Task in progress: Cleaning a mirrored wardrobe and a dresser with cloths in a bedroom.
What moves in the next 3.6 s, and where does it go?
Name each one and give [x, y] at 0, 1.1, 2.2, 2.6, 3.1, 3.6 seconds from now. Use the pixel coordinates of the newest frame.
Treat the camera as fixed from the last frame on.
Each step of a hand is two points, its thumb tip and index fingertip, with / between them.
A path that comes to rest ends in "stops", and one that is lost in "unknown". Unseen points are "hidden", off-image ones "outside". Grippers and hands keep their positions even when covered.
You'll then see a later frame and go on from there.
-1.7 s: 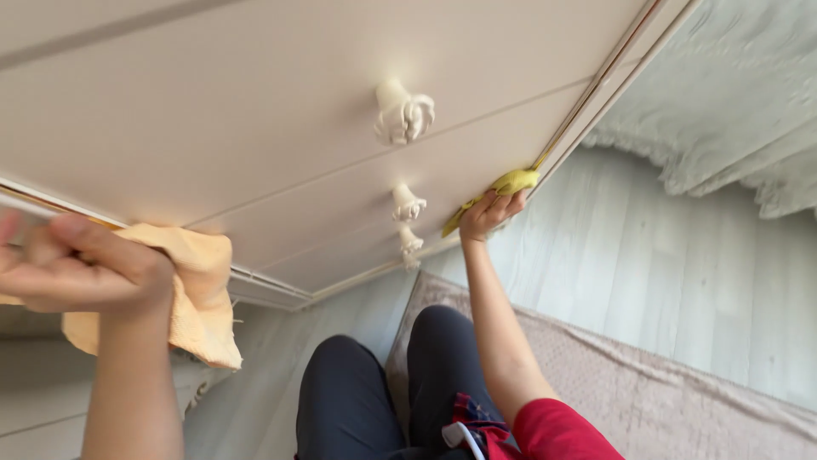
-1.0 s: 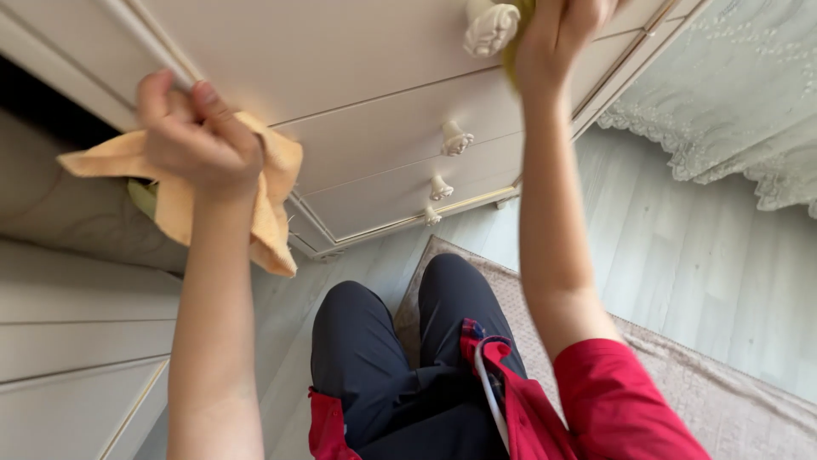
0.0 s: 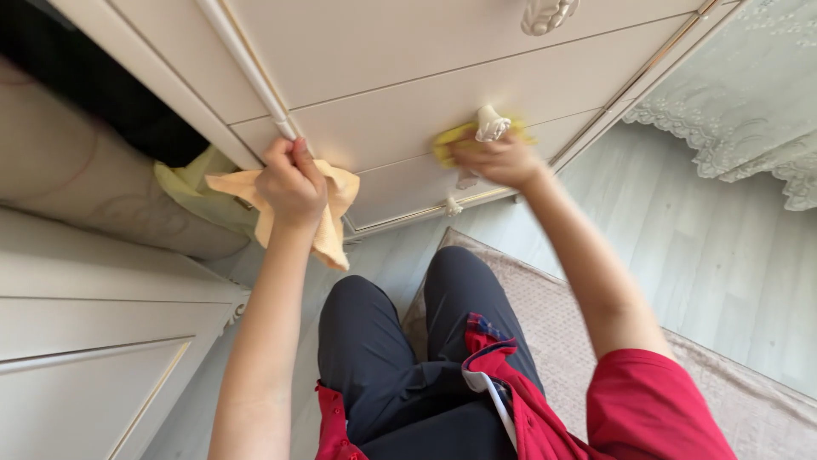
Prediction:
yellow-green cloth: [462, 138] [527, 170] [433, 213] [423, 222] [368, 254] [346, 266]
peach cloth: [313, 207] [318, 198] [316, 191] [294, 193] [263, 204] [271, 263]
left hand: [303, 138]/[293, 141] [297, 134]/[288, 142] [300, 125]/[292, 134] [312, 122]/[305, 130] [313, 121]/[300, 125] [242, 196]/[236, 193]
right hand: [480, 161]/[458, 155] [515, 183]/[510, 176] [449, 202]/[459, 192] [439, 204]/[448, 198] [376, 233]/[374, 228] [342, 230]/[347, 231]

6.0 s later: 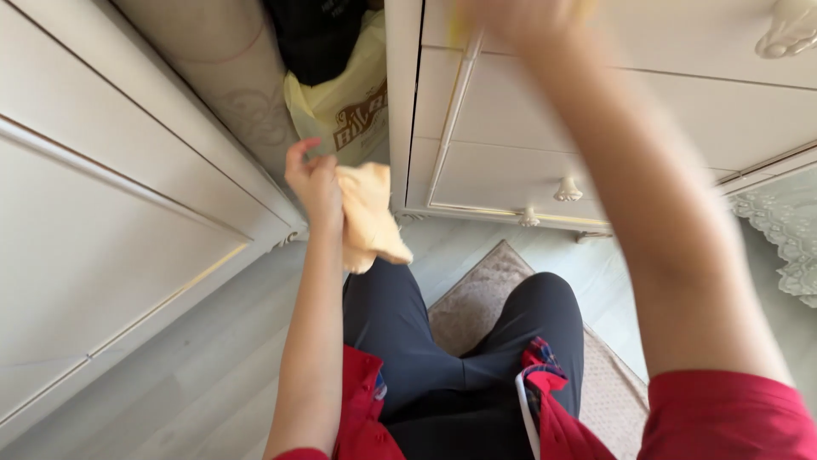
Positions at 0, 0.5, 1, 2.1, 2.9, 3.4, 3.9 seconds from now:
yellow-green cloth: [462, 23] [419, 58] [409, 213] [487, 393] stops
peach cloth: [368, 215] [363, 237] [324, 249] [500, 255] [513, 181] [521, 135] outside
left hand: [330, 164]/[318, 145] [325, 191]/[316, 178] [272, 192]/[264, 189] [476, 209]/[508, 223] [508, 47]/outside [499, 74]/outside [495, 72]/outside
right hand: [458, 37]/[442, 10] [409, 88]/[402, 84] [382, 232]/[372, 223] [495, 272]/[510, 253] [481, 110]/[477, 85] [505, 154]/[500, 130] outside

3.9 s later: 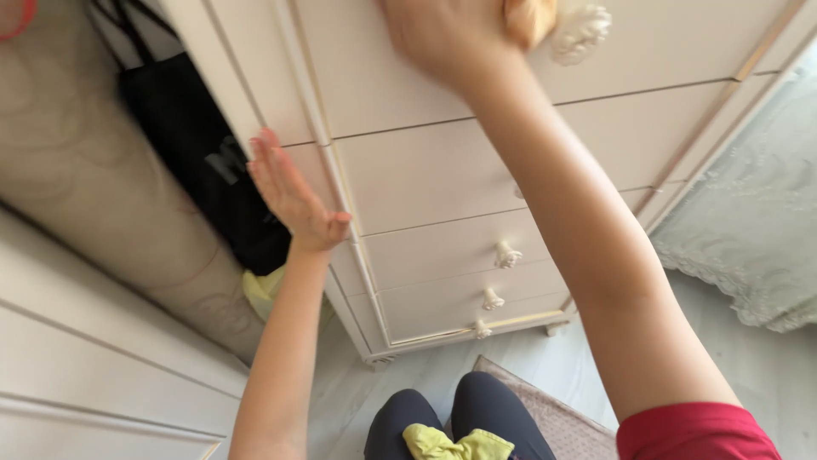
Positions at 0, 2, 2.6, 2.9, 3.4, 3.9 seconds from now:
peach cloth: [530, 19] [702, 120] [355, 162] [453, 210] [619, 177] [390, 237]
left hand: [345, 211]/[273, 148] [377, 195]/[290, 124] [354, 205]/[261, 132] [311, 217]/[205, 150] [323, 223]/[236, 178] [356, 213]/[266, 149]
right hand: [412, 18]/[419, 22] [682, 49]/[698, 16] [383, 193]/[373, 159] [490, 232]/[459, 228] [551, 210]/[591, 182] [369, 270]/[371, 245]

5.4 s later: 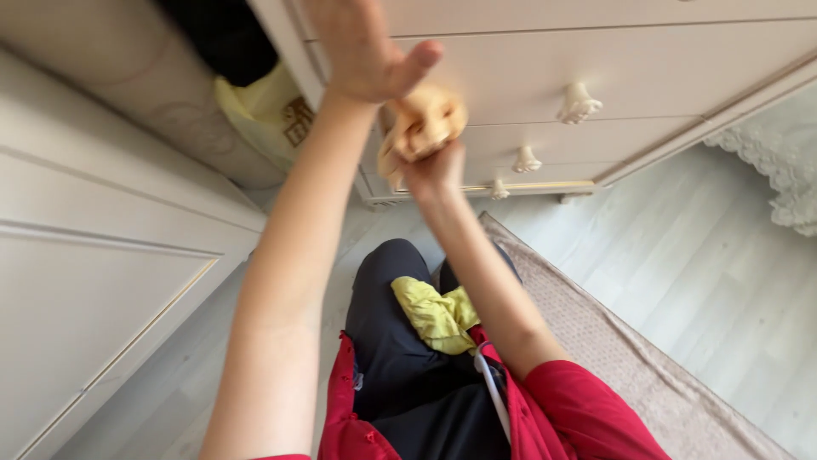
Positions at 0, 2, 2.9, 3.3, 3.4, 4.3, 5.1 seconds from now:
yellow-green cloth: [435, 314] [435, 314] [518, 222] hidden hidden hidden hidden
peach cloth: [424, 128] [478, 24] [568, 197] outside hidden hidden hidden
left hand: [435, 43]/outside [433, 249]/[422, 198] [519, 196]/[517, 189] unknown
right hand: [443, 121]/[423, 108] [386, 58]/[375, 40] [613, 182]/[620, 169] unknown

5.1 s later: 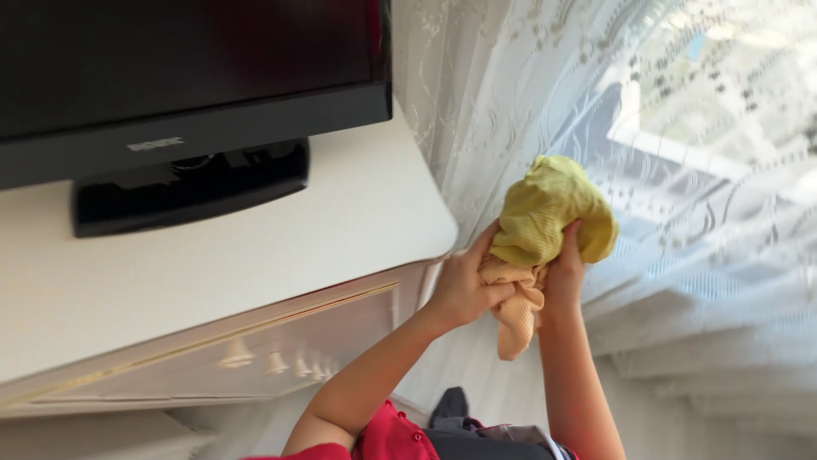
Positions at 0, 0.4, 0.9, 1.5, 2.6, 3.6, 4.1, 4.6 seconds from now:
yellow-green cloth: [554, 211] [549, 110] [426, 75] [334, 21] [265, 85] [232, 91] [224, 102] [215, 149]
peach cloth: [514, 300] [474, 167] [398, 111] [313, 124] [353, 226] [23, 292] outside outside
white flower ornament: hidden hidden [286, 84] hidden hidden [91, 245] [33, 211] outside
left hand: [510, 289]/[496, 215] [464, 186]/[463, 153] [422, 118]/[393, 126] [299, 103]/[266, 104] [303, 225]/[269, 241] [21, 300]/[19, 287] outside outside
right hand: [578, 219]/[551, 200] [552, 123]/[530, 98] [438, 101]/[412, 77] [333, 28]/[312, 8] [232, 131]/[222, 126] [238, 131]/[231, 120] [249, 145]/[247, 124] [231, 173]/[249, 158]

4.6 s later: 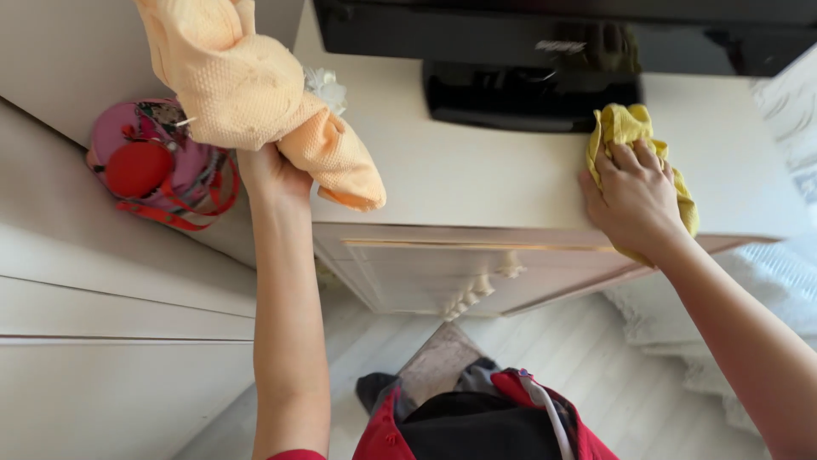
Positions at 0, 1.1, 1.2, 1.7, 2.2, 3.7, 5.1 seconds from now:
yellow-green cloth: [634, 160] [435, 162] [518, 165] [618, 188] [574, 181] [400, 151] [553, 160]
peach cloth: [255, 96] [226, 61] [236, 56] [316, 87] [294, 111] [203, 148] [240, 123]
white flower ornament: [323, 91] [321, 65] [323, 62] [387, 93] [372, 105] [277, 124] [323, 111]
left hand: [255, 98]/[271, 83] [255, 70]/[271, 61] [271, 68]/[287, 58] [338, 92]/[353, 81] [314, 104]/[331, 93] [212, 139]/[230, 121] [252, 114]/[275, 103]
right hand: [584, 178]/[597, 163] [468, 134]/[449, 134] [560, 128]/[521, 123] [669, 151]/[635, 151] [588, 156]/[576, 162] [403, 144]/[411, 145] [520, 209]/[593, 108]

